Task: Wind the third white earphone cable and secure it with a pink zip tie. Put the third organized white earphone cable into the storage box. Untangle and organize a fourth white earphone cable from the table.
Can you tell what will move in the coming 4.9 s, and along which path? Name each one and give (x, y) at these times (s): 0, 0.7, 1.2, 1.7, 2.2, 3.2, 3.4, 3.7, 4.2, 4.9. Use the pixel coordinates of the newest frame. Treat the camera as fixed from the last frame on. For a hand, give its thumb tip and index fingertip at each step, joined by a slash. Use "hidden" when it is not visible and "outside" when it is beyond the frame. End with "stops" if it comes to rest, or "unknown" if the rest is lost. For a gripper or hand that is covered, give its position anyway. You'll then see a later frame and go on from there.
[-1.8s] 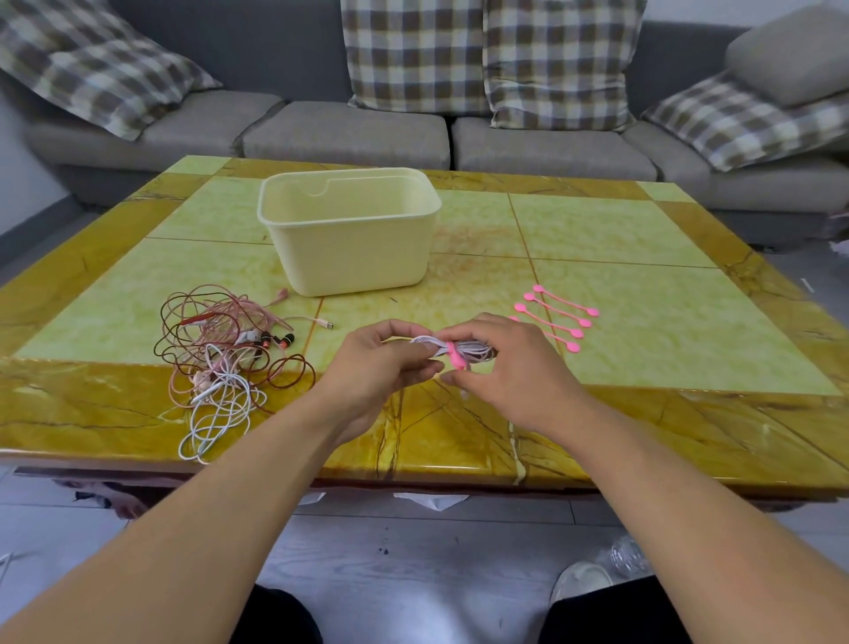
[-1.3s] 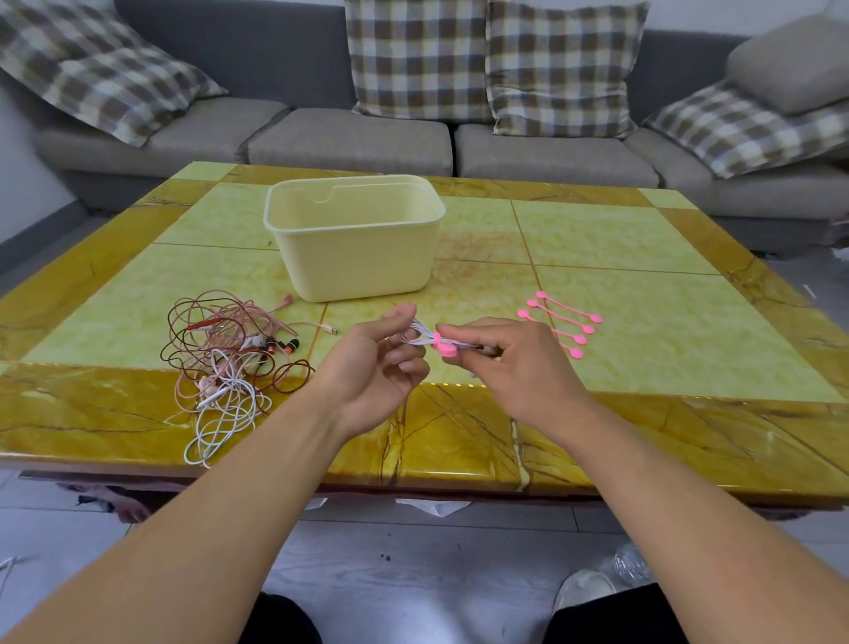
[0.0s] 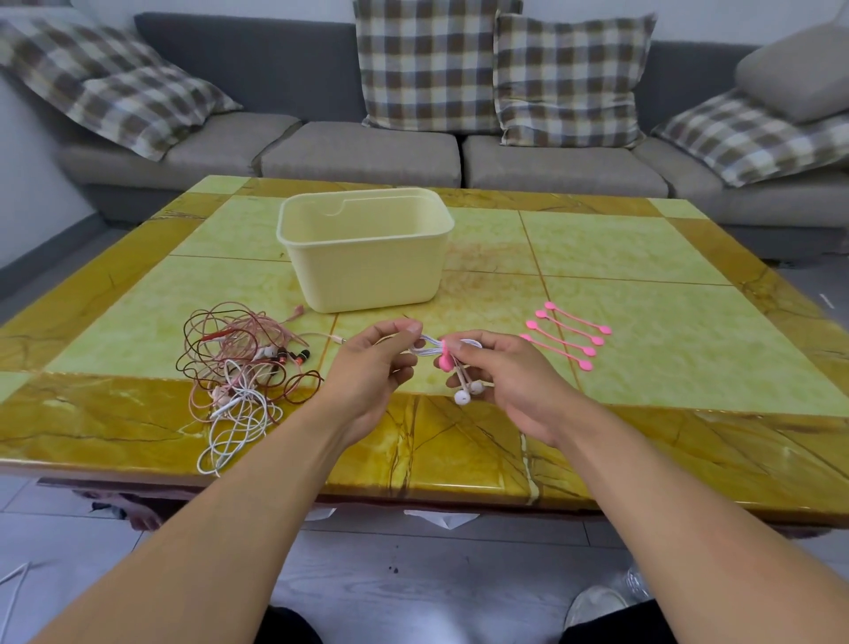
coiled white earphones with pink tie: (447, 355) (440, 318) (443, 311) (432, 295) (401, 304) hidden hidden hidden hidden hidden
cream plastic storage box: (366, 248) (366, 248) (366, 236) (389, 277) (439, 296) (413, 254) (415, 254) (402, 255) (381, 246) (381, 246)
white earphone cable: (237, 418) (237, 418) (237, 418) (237, 418) (237, 418) (237, 418) (237, 418) (237, 418) (237, 431) (397, 306)
tangle of red and pink earphones: (239, 352) (239, 352) (239, 352) (239, 352) (239, 352) (239, 352) (239, 352) (239, 352) (243, 333) (264, 346)
left hand: (421, 326)/(419, 327) (348, 249)/(360, 263) (350, 235)/(364, 251) (377, 343)/(382, 349) (420, 369)/(429, 377) (384, 272)/(401, 293) (382, 273)/(398, 285) (342, 311)/(345, 308) (221, 341)/(241, 333) (321, 343)/(320, 338)
right hand: (447, 342)/(436, 346) (445, 318)/(441, 314) (448, 312)/(445, 307) (436, 295)/(434, 291) (392, 307)/(396, 301) (424, 280)/(430, 282) (430, 269)/(430, 269) (424, 251)/(426, 252) (226, 415)/(230, 402) (434, 287)/(420, 300)

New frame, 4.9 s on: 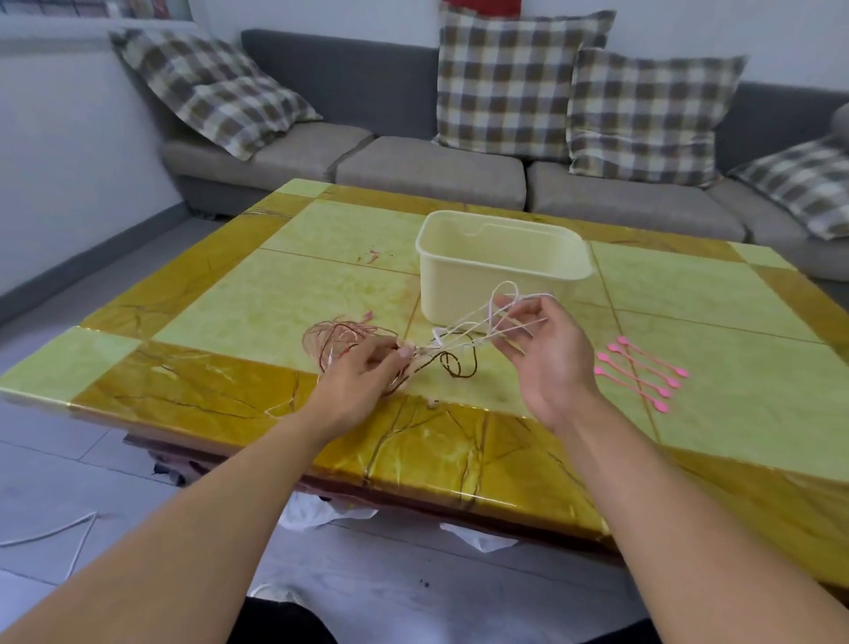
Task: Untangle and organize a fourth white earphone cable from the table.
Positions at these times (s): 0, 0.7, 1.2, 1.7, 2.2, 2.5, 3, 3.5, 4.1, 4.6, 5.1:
white earphone cable: (484, 323) (518, 401) (524, 414) (524, 414) (526, 407) (528, 382) (549, 344) (570, 359) (588, 359) (587, 386) (552, 419)
tangle of red and pink earphones: (348, 344) (312, 344) (329, 357) (322, 354) (336, 358) (335, 359) (344, 357) (326, 359) (352, 362) (368, 371) (340, 364)
left hand: (408, 349)/(403, 343) (414, 382)/(362, 317) (431, 366)/(426, 349) (456, 382)/(416, 356) (465, 370)/(472, 360) (465, 354)/(472, 363) (471, 353)/(452, 386) (418, 348)/(423, 310) (467, 327)/(474, 364) (343, 330)/(366, 317) (405, 332)/(402, 318)
right hand: (527, 309)/(517, 321) (589, 384)/(588, 379) (563, 334)/(616, 276) (493, 341)/(492, 315) (507, 379)/(520, 388) (543, 349)/(532, 347) (615, 316)/(599, 323) (600, 314)/(588, 320) (615, 315)/(600, 318) (612, 358)/(597, 360) (577, 403)/(565, 369)

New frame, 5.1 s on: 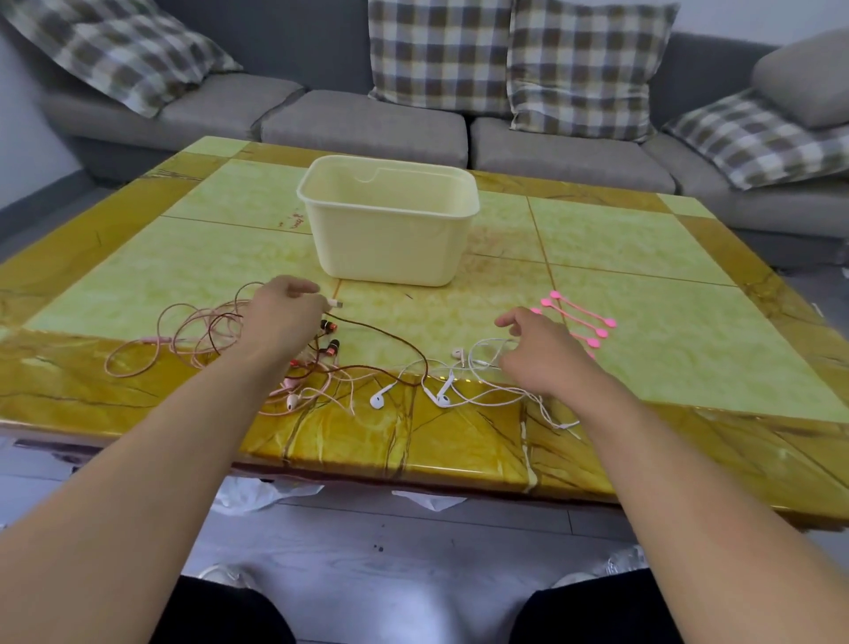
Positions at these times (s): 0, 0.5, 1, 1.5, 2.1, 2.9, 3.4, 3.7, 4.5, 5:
white earphone cable: (484, 378) (443, 390) (464, 382) (459, 389) (475, 374) (463, 378) (457, 367) (462, 367) (412, 356) (511, 370)
tangle of red and pink earphones: (225, 339) (248, 344) (248, 344) (248, 344) (245, 339) (229, 335) (229, 335) (229, 335) (229, 335) (207, 342)
left hand: (319, 300)/(317, 284) (366, 314)/(352, 302) (421, 386)/(412, 387) (379, 363)/(408, 328) (387, 306)/(378, 329) (406, 378)/(401, 374) (319, 285)/(323, 290) (307, 275)/(312, 280) (390, 326)/(386, 329) (275, 285)/(278, 290)
right hand: (505, 360)/(494, 327) (458, 406)/(460, 403) (473, 390)/(493, 396) (454, 366)/(455, 376) (493, 305)/(488, 313) (478, 363)/(454, 363) (476, 380)/(478, 378) (506, 364)/(495, 360) (412, 329)/(407, 332) (508, 329)/(507, 342)

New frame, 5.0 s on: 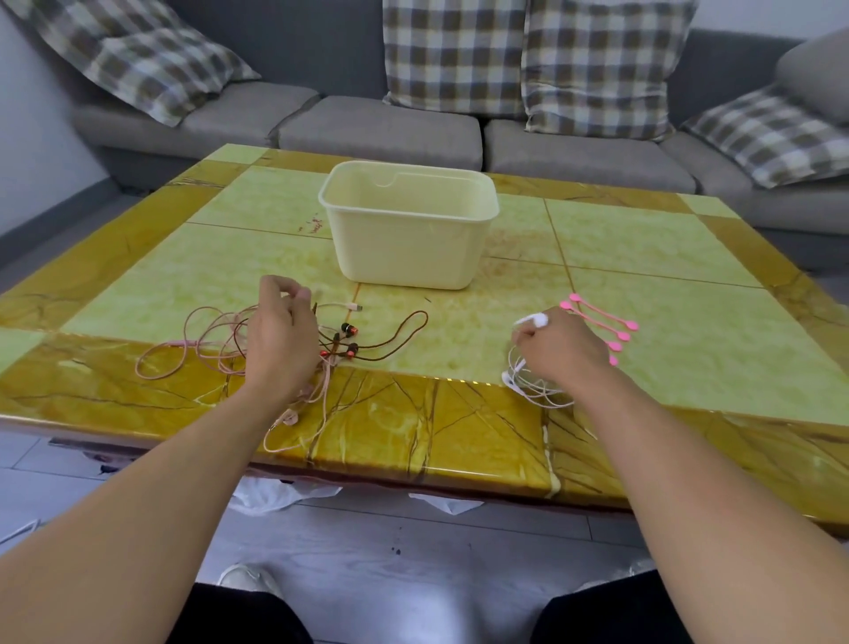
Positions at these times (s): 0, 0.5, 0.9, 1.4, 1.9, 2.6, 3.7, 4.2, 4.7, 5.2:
white earphone cable: (531, 373) (545, 392) (531, 396) (522, 367) (515, 378) (488, 361) (479, 377) (498, 325) (533, 336) (555, 366)
tangle of red and pink earphones: (236, 345) (275, 343) stops
left hand: (299, 289)/(302, 295) (440, 339)/(444, 323) (517, 392)/(513, 362) (446, 391)/(469, 375) (452, 305)/(485, 338) (395, 260)/(413, 301) (445, 266)/(467, 323) (434, 300)/(418, 332) (442, 305)/(414, 353) (497, 348)/(503, 340)
right hand: (528, 332)/(526, 345) (519, 350)/(511, 330) (537, 410)/(538, 405) (589, 296)/(584, 286) (552, 322)/(541, 319) (504, 341)/(500, 318) (479, 421)/(483, 374) (573, 311)/(562, 325) (627, 303)/(631, 310) (577, 306)/(562, 306)

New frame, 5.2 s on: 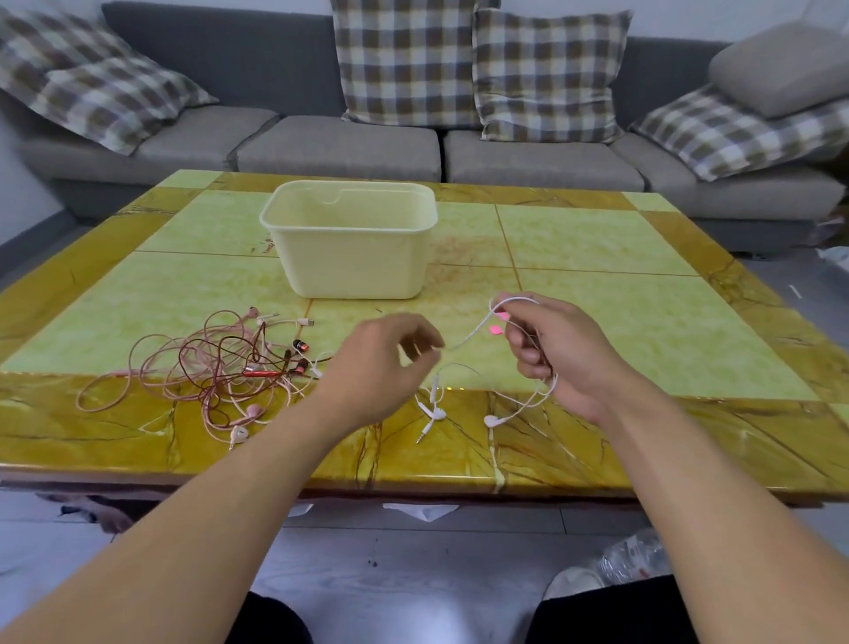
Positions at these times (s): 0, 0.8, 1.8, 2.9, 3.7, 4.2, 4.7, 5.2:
white earphone cable: (484, 365) (479, 355) (445, 385) (442, 377) (478, 403) (405, 384) (478, 405) (465, 385)
left hand: (433, 353)/(439, 344) (428, 339)/(434, 349) (408, 363)/(437, 366) (402, 327)/(412, 300) (393, 318)/(393, 351) (375, 317)/(381, 287) (421, 337)/(436, 387) (418, 409)/(454, 418)
right hand: (502, 306)/(488, 308) (521, 306)/(504, 310) (470, 317)/(465, 341) (454, 317)/(443, 325) (435, 318)/(439, 328) (407, 392)/(405, 411) (450, 360)/(458, 378) (465, 319)/(464, 330)

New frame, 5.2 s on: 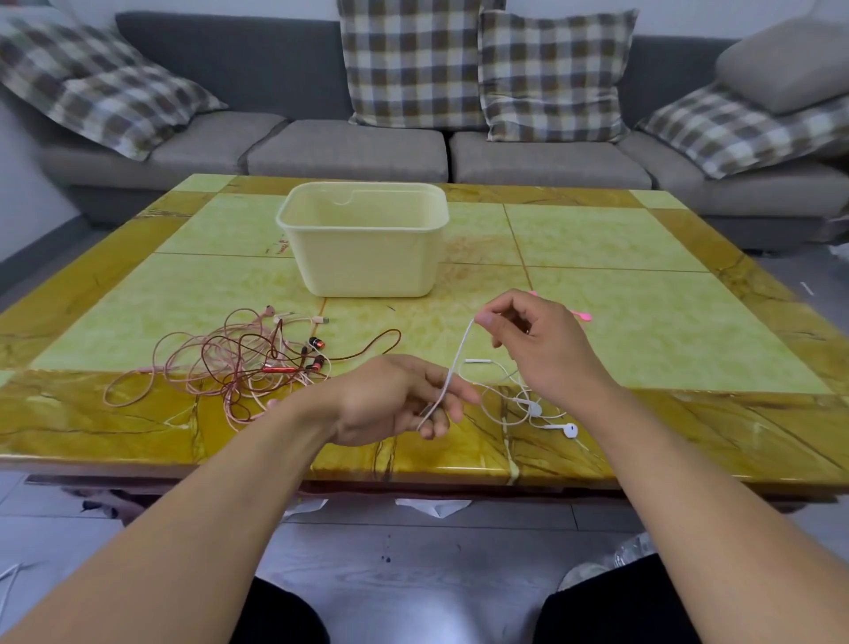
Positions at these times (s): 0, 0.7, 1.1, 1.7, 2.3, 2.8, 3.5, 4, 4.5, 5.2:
white earphone cable: (480, 378) (478, 379) (449, 389) (465, 385) (483, 391) (410, 342) (449, 367) (415, 331) (439, 365) (402, 335)
left hand: (435, 402)/(470, 410) (458, 349)/(482, 372) (414, 293)/(447, 295) (401, 328)/(421, 336) (443, 334)/(447, 373) (400, 316)/(411, 293) (455, 333)/(481, 401) (409, 310)/(434, 285) (445, 334)/(461, 398) (390, 306)/(390, 284)
right hand: (479, 314)/(479, 324) (482, 303)/(479, 313) (427, 374)/(432, 383) (444, 367)/(432, 382) (470, 325)/(478, 343) (438, 380)/(442, 425) (495, 304)/(490, 331) (439, 378)/(424, 406) (483, 317)/(488, 348) (420, 399)/(414, 422)

